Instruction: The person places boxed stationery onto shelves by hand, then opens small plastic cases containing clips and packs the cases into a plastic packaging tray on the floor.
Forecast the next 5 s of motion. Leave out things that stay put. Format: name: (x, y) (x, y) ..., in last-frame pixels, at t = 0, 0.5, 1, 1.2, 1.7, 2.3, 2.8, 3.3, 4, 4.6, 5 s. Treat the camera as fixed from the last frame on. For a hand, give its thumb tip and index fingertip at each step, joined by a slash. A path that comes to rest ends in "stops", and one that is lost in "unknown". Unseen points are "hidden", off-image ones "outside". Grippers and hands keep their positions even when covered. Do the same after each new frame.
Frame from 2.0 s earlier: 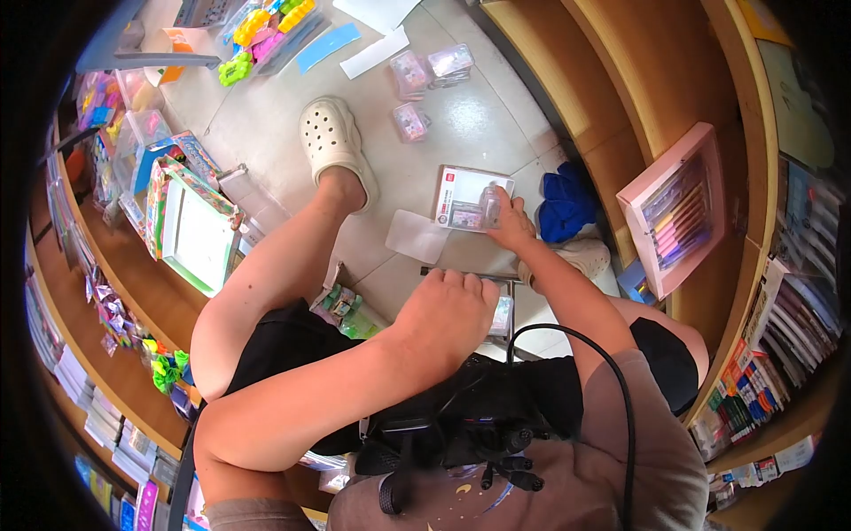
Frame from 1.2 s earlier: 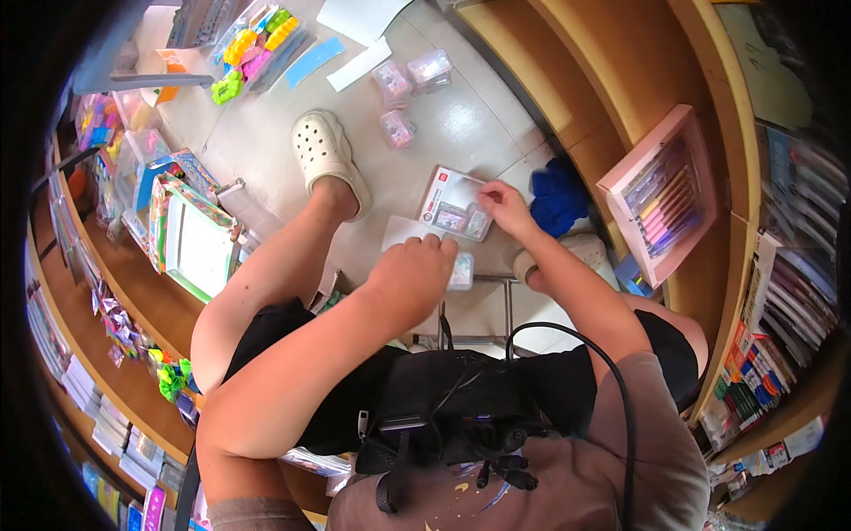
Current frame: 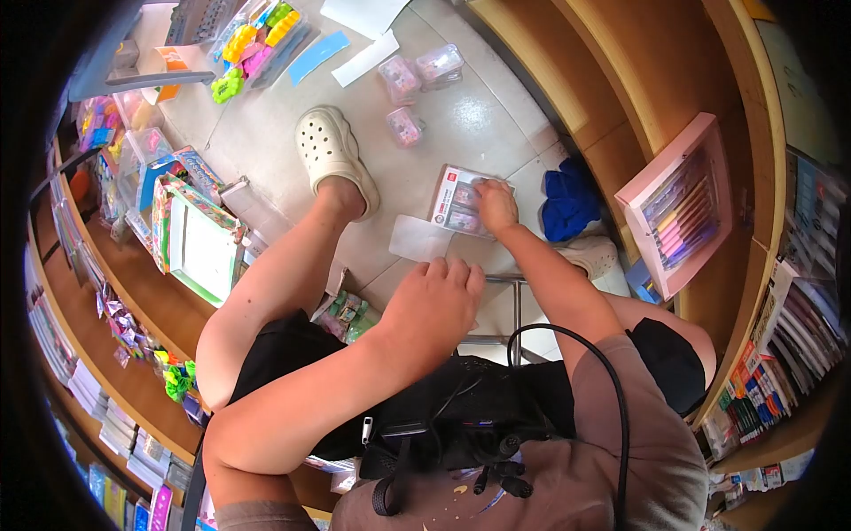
plastic packaging tray with red label: (468, 202) (486, 165) (481, 153) stops
small clear clip case: (467, 195) (489, 157) (489, 149) (489, 149) hidden hidden hidden hidden hidden hidden hidden
small clear clip case: (404, 125) (404, 125) (397, 121) (400, 120) (498, 151) (486, 150) stops
small clear clip case: hidden hidden hidden hidden (406, 127) (406, 127) (404, 122) (403, 132) (529, 152) (496, 138) (481, 145)
left hand: (463, 324)/(467, 271) (468, 333)/(473, 283) (446, 335)/(457, 290) (440, 334)/(456, 290) (458, 344)/(473, 300) (459, 340)/(472, 298) (438, 333)/(449, 293) (447, 333)/(459, 294) (468, 352)/(489, 308) (477, 342)/(490, 305) (477, 344)/(490, 307)
right hand: (479, 199)/(477, 189) (490, 163)/(501, 145) (399, 141)/(426, 119) (403, 143)/(427, 121) (503, 171)/(517, 149) (485, 151)/(484, 136) (402, 141)/(425, 112) (415, 149)/(417, 124) (530, 170)/(543, 150) (507, 151)/(507, 133) (501, 150)/(488, 137)

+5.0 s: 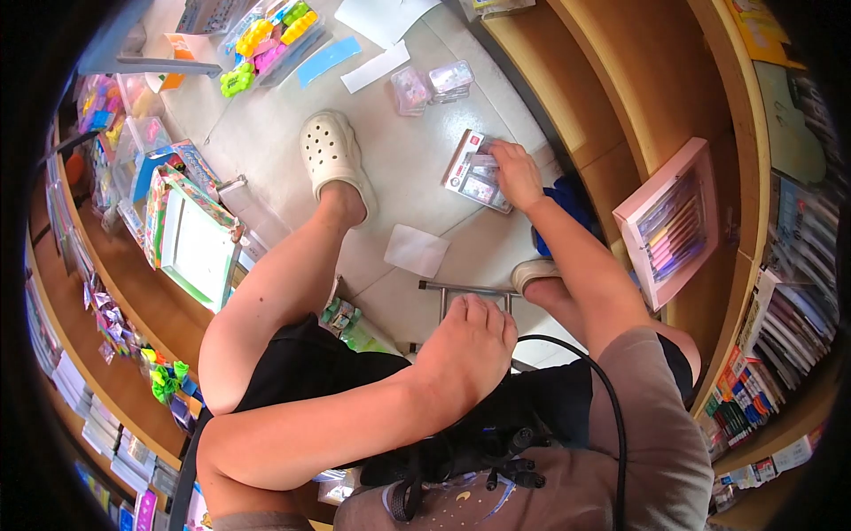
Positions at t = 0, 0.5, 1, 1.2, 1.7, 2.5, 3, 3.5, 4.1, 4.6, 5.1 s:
small clear clip case: (485, 159) (486, 156) (528, 154) (526, 175) (518, 165) (515, 160) (518, 163) (522, 165) (513, 157) stops
right hand: (503, 165)/(491, 152) (498, 179)/(488, 162) (521, 168)/(536, 155) (527, 181)/(543, 178) (518, 165)/(524, 172) (524, 144)/(527, 149) (522, 146)/(526, 150) (531, 171)/(533, 168) (525, 164)/(512, 153) (526, 162)/(524, 146) (512, 161)/(507, 144)

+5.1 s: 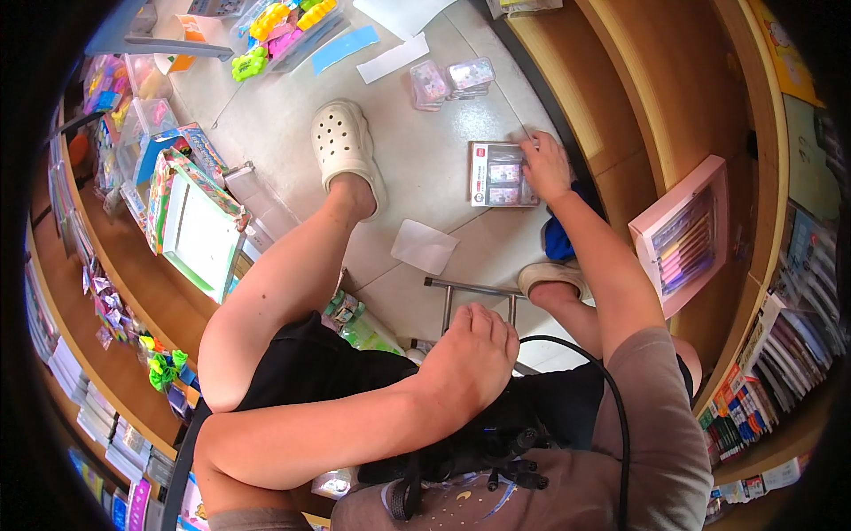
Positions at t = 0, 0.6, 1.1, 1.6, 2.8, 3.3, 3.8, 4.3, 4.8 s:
small clear clip case: (471, 73) (471, 73) (469, 74) (526, 117) (543, 248) (545, 253) (538, 258) (544, 257) (545, 244)
left hand: (490, 356)/(499, 323) (489, 359)/(501, 324) (482, 355)/(492, 321) (487, 363)/(499, 324) (528, 280)/(516, 257) (537, 284)/(535, 256) (541, 287)/(546, 263) (548, 286)/(553, 265) (538, 275)/(540, 247)
right hand: (528, 163)/(525, 146) (523, 161)/(519, 148) (484, 88)/(480, 54) (520, 131)/(543, 111) (539, 279)/(548, 252) (544, 278)/(549, 256) (552, 285)/(558, 267) (557, 285)/(566, 269) (549, 275)/(570, 245)

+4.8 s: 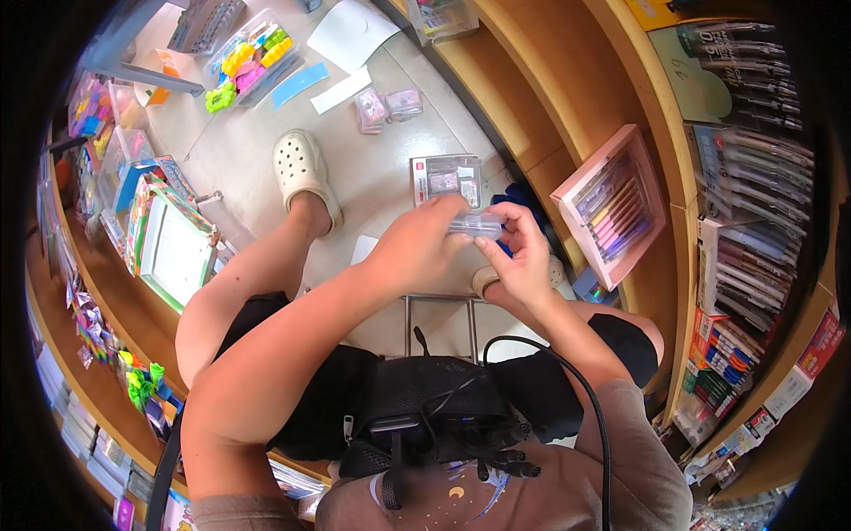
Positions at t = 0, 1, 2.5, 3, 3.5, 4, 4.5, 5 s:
small clear clip case: (476, 224) (466, 234) (473, 179) (467, 167) hidden hidden hidden hidden
small clear clip case: (370, 108) (370, 108) (370, 108) (370, 108) (370, 108) (364, 104) (370, 108) (437, 180)
left hand: (463, 238)/(461, 214) (457, 242)/(455, 221) (446, 303)/(441, 267) (444, 310)/(447, 280) (428, 316)/(435, 290) (430, 309)/(432, 292) (434, 306)/(437, 287) (443, 321)/(444, 303)
right hand: (476, 240)/(489, 210) (471, 245)/(468, 228) (487, 191)/(482, 176) (475, 178)/(479, 158) (391, 133)/(399, 109) (364, 117)/(380, 91) (370, 124)/(379, 95) (449, 194)/(437, 169)

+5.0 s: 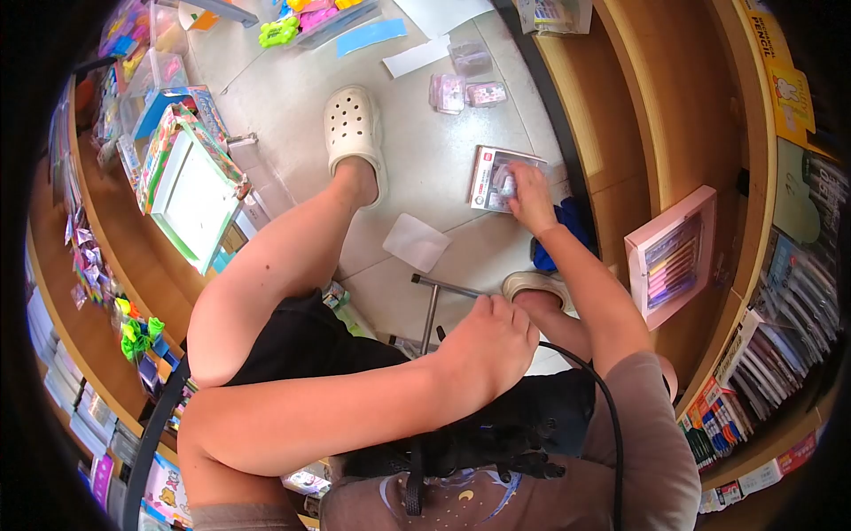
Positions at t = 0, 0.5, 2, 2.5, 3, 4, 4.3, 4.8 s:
small clear clip case: (485, 93) (485, 93) (485, 93) (485, 93) (485, 93) (479, 91) (478, 101) (505, 116)
left hand: (503, 350)/(508, 331) (504, 345)/(507, 326) (499, 347)/(502, 329) (497, 348)/(500, 329) (499, 349)/(502, 330) (479, 346)/(482, 318) (478, 347)/(481, 309) (495, 353)/(499, 322)
right hand: (514, 198)/(510, 169) (507, 180)/(499, 165) (510, 201)/(507, 176) (511, 189)/(506, 175) (511, 205)/(508, 182) (485, 98)/(487, 70) (486, 120)/(485, 90) (508, 136)/(522, 112)

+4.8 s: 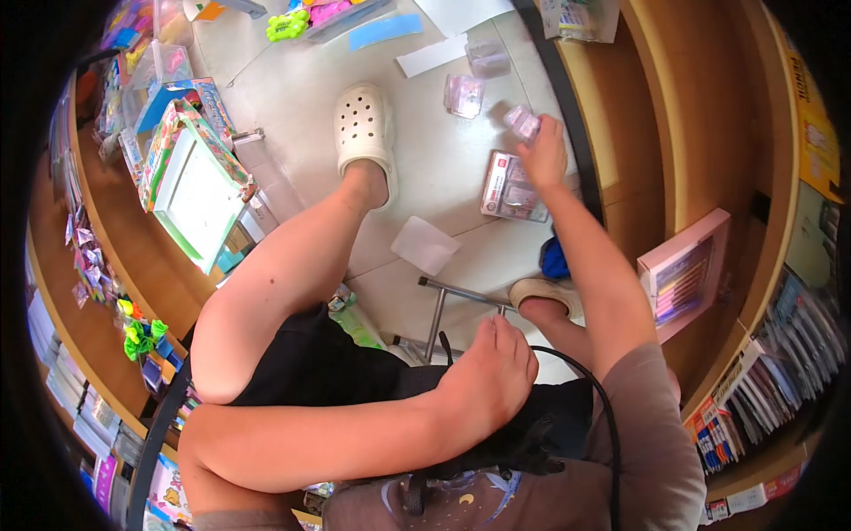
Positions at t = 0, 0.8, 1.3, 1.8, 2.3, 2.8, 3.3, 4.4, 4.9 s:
small clear clip case: (523, 123) (516, 212) (549, 208) (547, 211) hidden hidden hidden (545, 212) (545, 212)
right hand: (524, 144)/(540, 120) (521, 231)/(531, 202) (530, 214)/(559, 213) (548, 216)/(567, 206) (524, 181)/(527, 153) (516, 205)/(530, 158) (517, 208)/(525, 167) (503, 254)/(500, 236) (506, 240)/(505, 225)

